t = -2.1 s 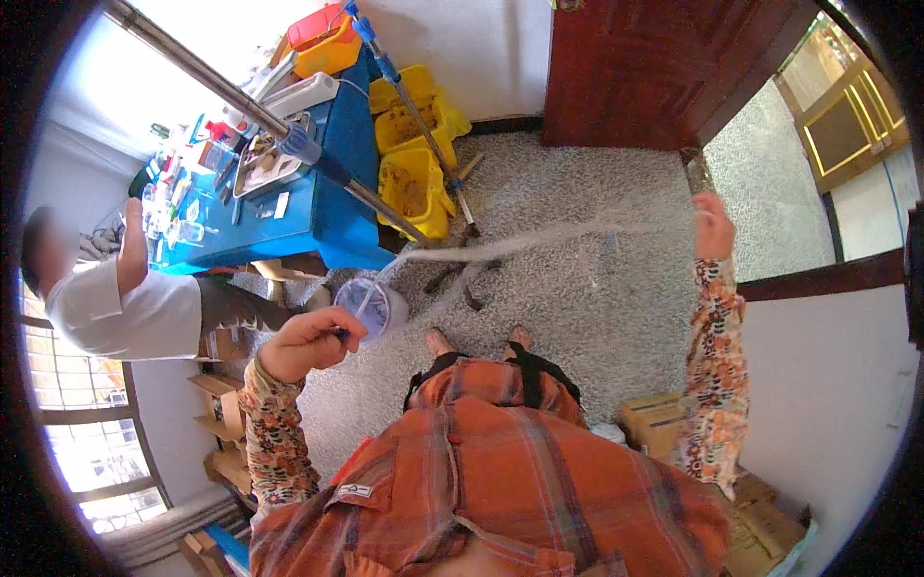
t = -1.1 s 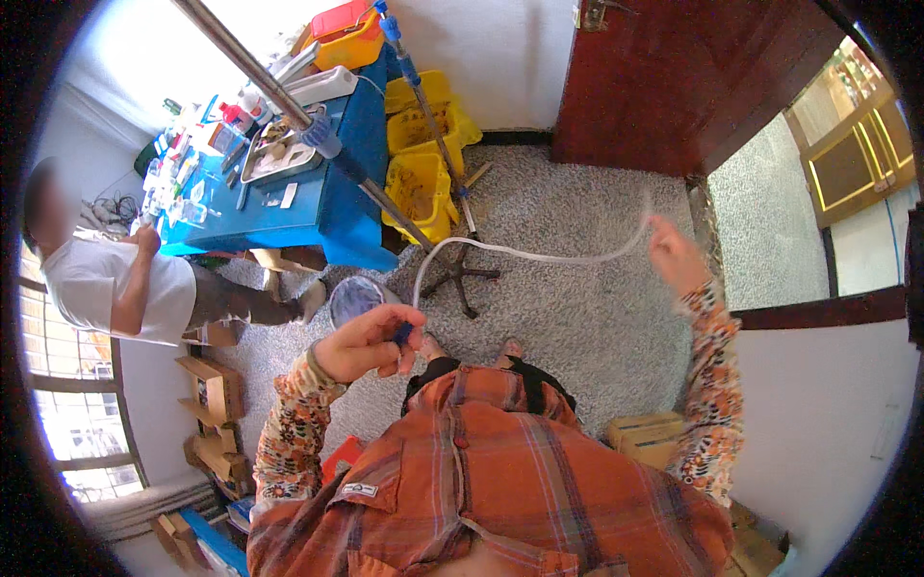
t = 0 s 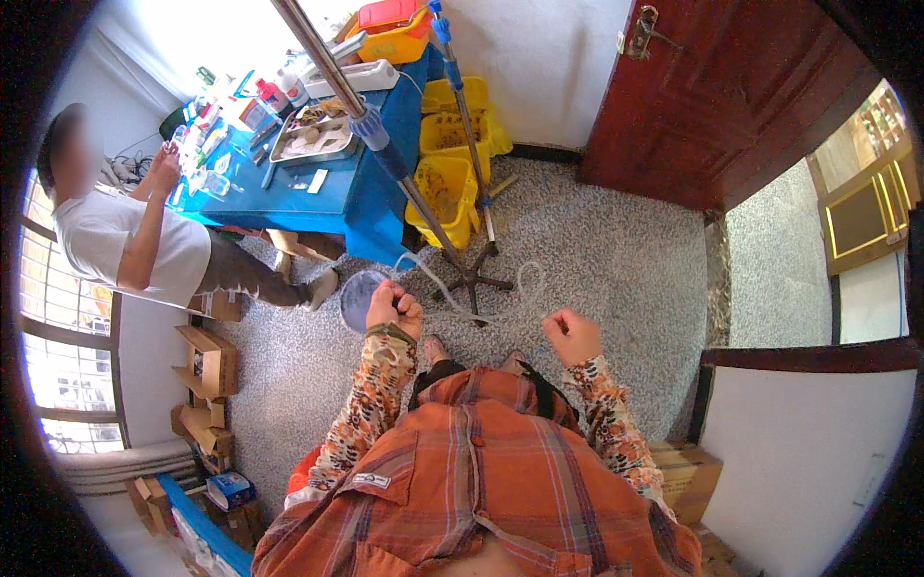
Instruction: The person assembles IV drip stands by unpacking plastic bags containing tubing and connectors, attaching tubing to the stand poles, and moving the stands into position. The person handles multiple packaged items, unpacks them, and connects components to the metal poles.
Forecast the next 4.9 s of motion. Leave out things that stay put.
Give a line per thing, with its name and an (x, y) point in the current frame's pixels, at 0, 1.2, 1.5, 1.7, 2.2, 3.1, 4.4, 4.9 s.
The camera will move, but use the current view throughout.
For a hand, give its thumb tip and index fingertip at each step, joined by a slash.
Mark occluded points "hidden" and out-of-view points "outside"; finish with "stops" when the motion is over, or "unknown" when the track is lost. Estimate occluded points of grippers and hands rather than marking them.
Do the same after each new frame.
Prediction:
clear IV tubing with blue roller clamp: (474, 314) (502, 272) (492, 284) (486, 300) (537, 338) (531, 293) (450, 244) (465, 258)
small white adhesive tape sheet: (318, 180) (318, 180) (318, 180) (318, 180) (318, 180) (318, 180) (401, 250) (428, 263)
left hand: (391, 284)/(388, 280) (503, 311)/(512, 323) (496, 276)/(504, 261) (488, 284)/(495, 268) (382, 288)/(390, 280) (452, 289)/(454, 260) (418, 263)/(421, 267) (445, 277)/(445, 272)
right hand: (547, 322)/(553, 322) (551, 299)/(557, 292) (531, 347)/(511, 347) (575, 310)/(554, 303) (736, 350)/(734, 359) (679, 293)/(680, 287) (439, 265)/(439, 259) (457, 263)/(459, 271)

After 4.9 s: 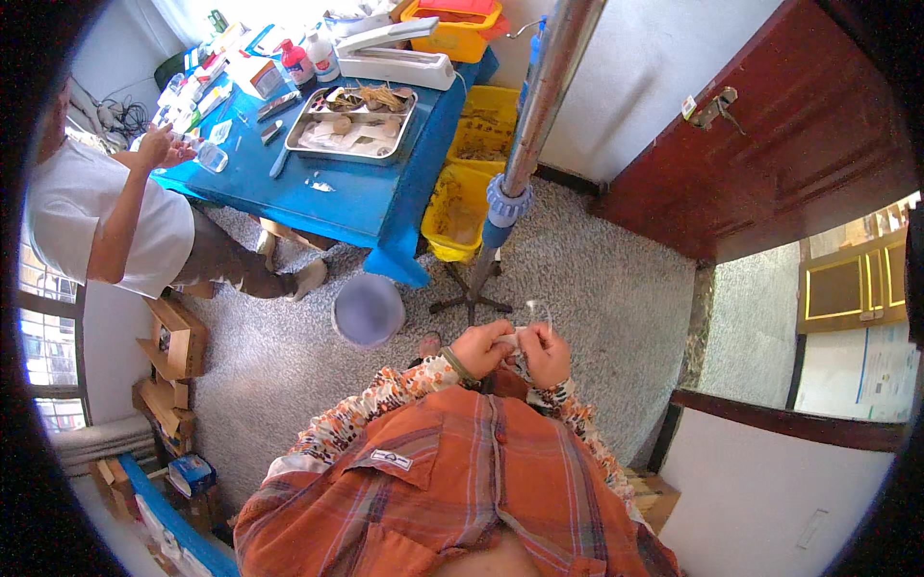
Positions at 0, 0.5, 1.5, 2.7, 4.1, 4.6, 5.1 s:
clear IV tubing with blue roller clamp: (534, 329) (533, 330) (558, 347) (534, 339) (570, 351) (570, 355) (564, 357)
left hand: (512, 347)/(511, 339) (503, 334)/(502, 333) (475, 274)/(479, 268) (511, 344)/(511, 342) (467, 332)/(465, 331) (474, 285)/(480, 278) (478, 293)/(486, 271)
right hand: (526, 333)/(522, 338) (521, 331)/(514, 332) (561, 347)/(554, 348) (526, 338)/(526, 342) (569, 350)/(564, 349) (575, 354)/(571, 355) (566, 358)/(564, 357)

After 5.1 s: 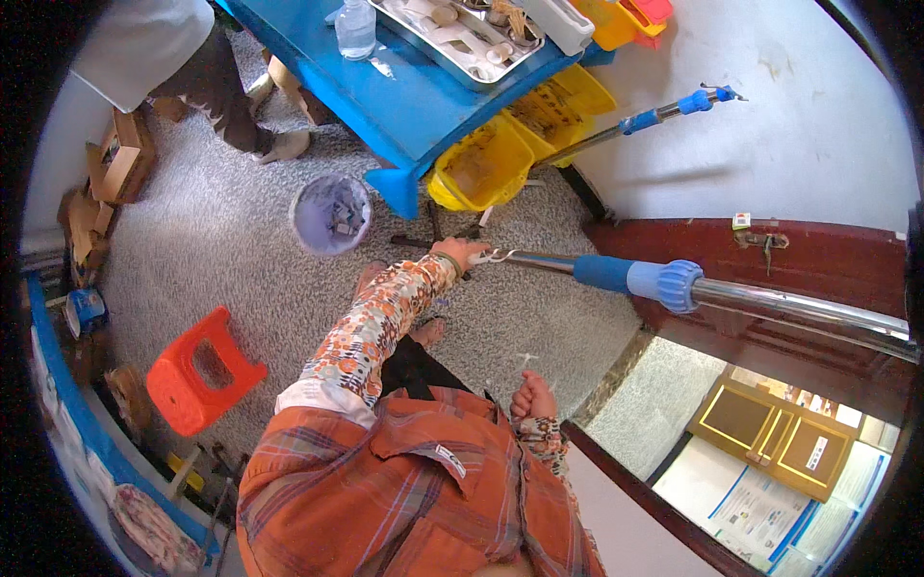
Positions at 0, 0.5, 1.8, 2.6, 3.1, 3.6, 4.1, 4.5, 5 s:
clear IV tubing with blue roller clamp: (528, 375) (532, 371) (449, 356) (294, 445) (116, 422) (68, 392) (60, 389) hidden hidden
small white adhesive tape sheet: hidden (424, 293) (299, 219) hidden hidden hidden hidden hidden hidden
left hand: (468, 264)/(488, 246) (422, 296)/(430, 269) (387, 331)/(400, 304) (152, 505)/(152, 506) (85, 468)/(88, 466) unknown
right hand: (531, 377)/(527, 374) (533, 374)/(527, 371) (463, 349)/(447, 342) (593, 323)/(577, 315) (134, 437)/(118, 398) (95, 345)/(103, 344) unknown

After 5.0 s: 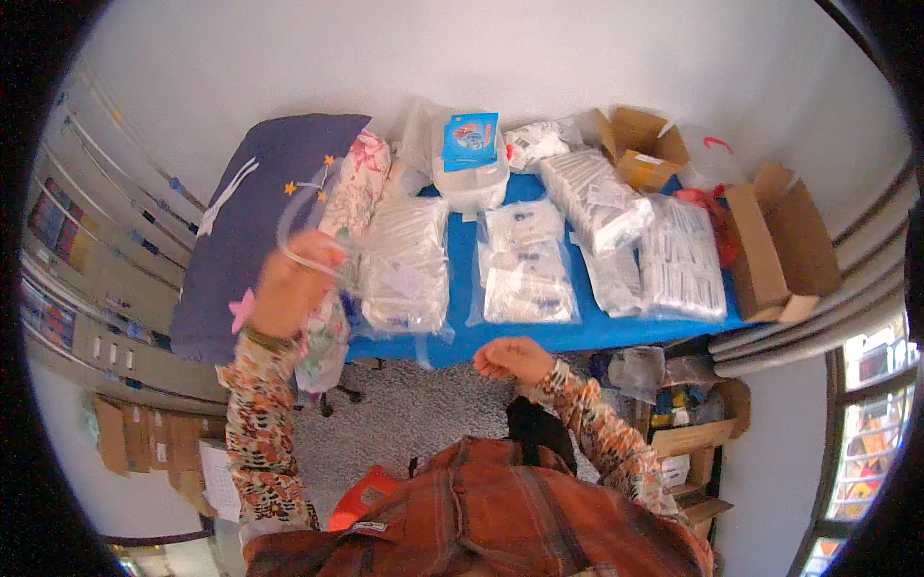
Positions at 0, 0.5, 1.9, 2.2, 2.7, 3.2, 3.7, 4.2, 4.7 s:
clear IV tubing with blue roller clamp: (321, 260) (370, 242) (401, 260) stops
plastic IV set pouch: (523, 228) (522, 221) (600, 392) (589, 467) (578, 504) (570, 516) (610, 495) (600, 487) (543, 492)
left hand: (327, 255)/(337, 259) (365, 228)/(365, 221) (613, 374)/(619, 364) (631, 434)/(620, 434) (611, 467)/(603, 470) (603, 472)/(590, 479) (560, 487)/(591, 477) (568, 470)/(567, 460) (565, 470)/(567, 461)
right hand: (492, 348)/(478, 354) (517, 250)/(516, 242) (651, 389)/(648, 388) (635, 446)/(633, 451) (629, 479)/(621, 482) (622, 487)/(610, 490) (678, 490)/(666, 491) (640, 490)/(643, 479) (576, 465)/(565, 471)

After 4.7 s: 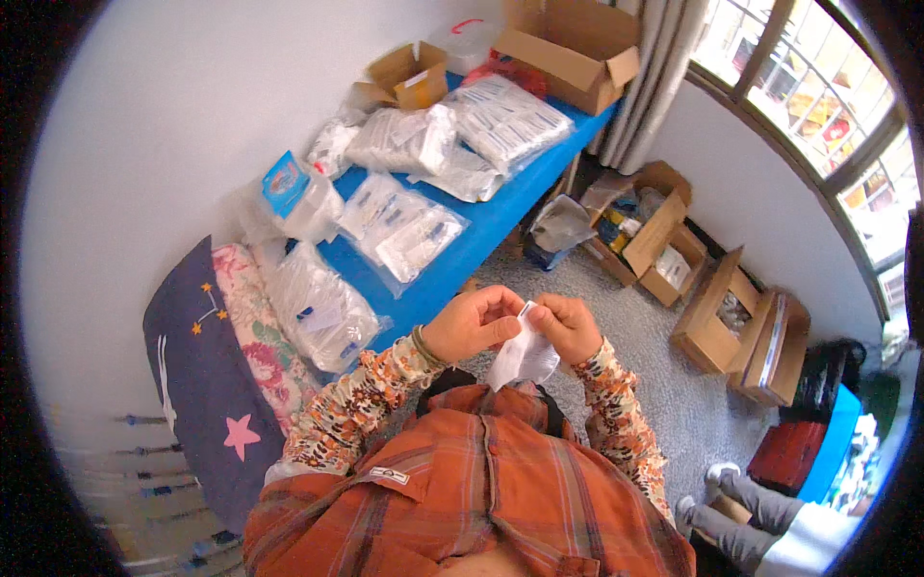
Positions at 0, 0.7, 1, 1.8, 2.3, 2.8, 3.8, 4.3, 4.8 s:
plastic IV set pouch: (523, 352) (360, 266) (294, 285) (299, 301) (307, 285) (288, 272) (279, 274) stops
clear IV tubing with blue roller clamp: hidden hidden hidden (295, 296) (311, 295) (326, 295) (363, 222) (369, 192) (404, 165)
left hand: (519, 319)/(522, 314) (372, 307)/(371, 308) (298, 319)/(299, 320) (272, 291)/(278, 294) (320, 312)/(316, 309) (271, 258)/(272, 259) (309, 235)/(303, 219) (337, 209)/(342, 200) (368, 168)/(379, 168)
right hand: (533, 311)/(537, 326) (377, 314)/(390, 320) (308, 312)/(322, 324) (301, 316)/(299, 300) (342, 307)/(344, 308) (339, 294)/(340, 302) (369, 227)/(373, 223) (390, 185)/(387, 197) (432, 152)/(424, 166)

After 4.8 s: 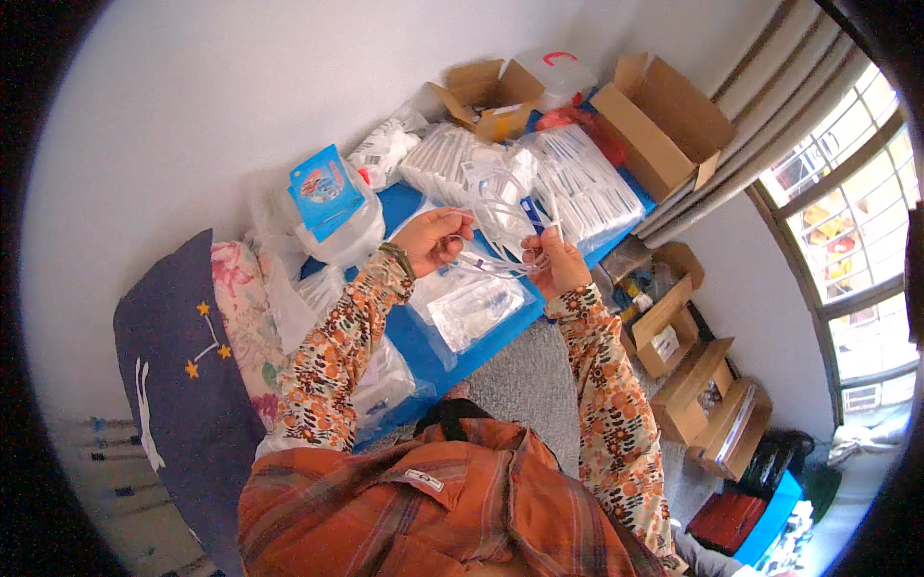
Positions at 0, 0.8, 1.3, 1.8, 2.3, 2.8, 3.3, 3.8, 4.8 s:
clear IV tubing with blue roller clamp: (508, 231) (542, 290) (609, 341) (756, 464) (765, 379) (749, 442) (701, 492) (698, 576) outside
left hand: (458, 218)/(470, 220) (532, 272)/(541, 256) (752, 213)/(753, 188) (849, 403)/(846, 398) (781, 355)/(789, 356) (782, 335)/(787, 343) (759, 458)/(754, 462) (699, 576)/outside outside
right hand: (549, 228)/(532, 240) (577, 275)/(554, 285) (649, 331)/(647, 309) (761, 449)/(779, 393) (724, 476)/(723, 472) outside outside (680, 556)/(686, 540) outside

